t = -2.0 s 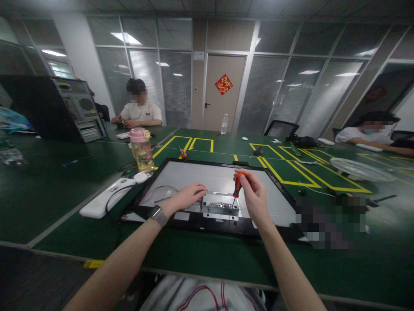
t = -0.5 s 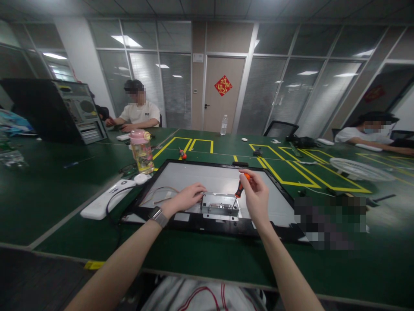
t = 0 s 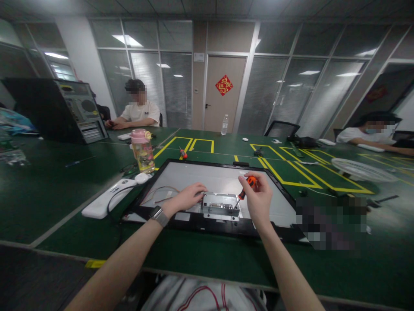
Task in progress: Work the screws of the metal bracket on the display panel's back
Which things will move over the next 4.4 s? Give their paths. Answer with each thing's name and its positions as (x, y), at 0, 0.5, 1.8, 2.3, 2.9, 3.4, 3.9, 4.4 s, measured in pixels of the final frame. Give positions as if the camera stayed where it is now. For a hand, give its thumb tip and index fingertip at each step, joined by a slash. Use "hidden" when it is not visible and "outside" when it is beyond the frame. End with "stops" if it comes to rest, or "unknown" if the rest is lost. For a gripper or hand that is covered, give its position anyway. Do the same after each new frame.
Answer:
orange and black screwdriver: (244, 191) (241, 188) (239, 188) (227, 192) (238, 187) stops
right hand: (238, 186)/(240, 186) (243, 184)/(239, 181) (241, 184)/(232, 180) (216, 193)/(212, 191) (241, 183)/(234, 178) (245, 181)/(239, 179) (244, 181)/(236, 177) (243, 182)/(236, 176)

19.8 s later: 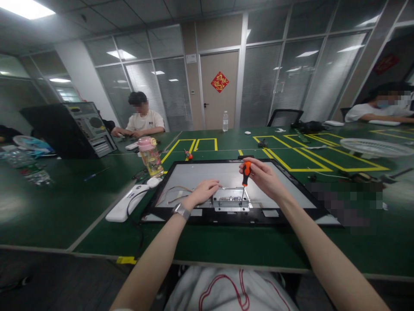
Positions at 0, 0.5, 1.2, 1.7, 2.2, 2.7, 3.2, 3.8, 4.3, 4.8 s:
white power bank: (127, 203) (127, 203) (127, 203) (127, 203) (127, 203) (127, 203) (127, 203) (123, 205) (125, 195) (121, 183)
left hand: (214, 195)/(218, 197) (214, 195)/(218, 196) (215, 194)/(218, 196) (215, 195)/(218, 197) (214, 195)/(218, 197) (214, 194)/(218, 196) (198, 182)/(200, 182) (141, 198)/(128, 200) (137, 194)/(120, 189) (129, 184)/(103, 182)

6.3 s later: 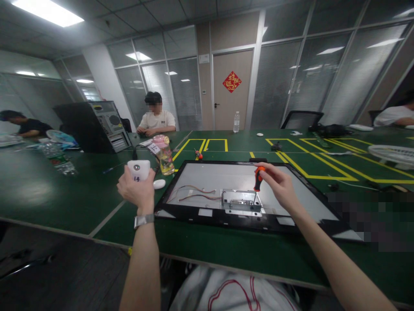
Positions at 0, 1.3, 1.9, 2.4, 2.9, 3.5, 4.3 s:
white power bank: (138, 177) (133, 204) stops
left hand: (145, 179)/(120, 174) (147, 191)/(142, 187) (229, 207)/(230, 193) (227, 218)/(232, 198) stops

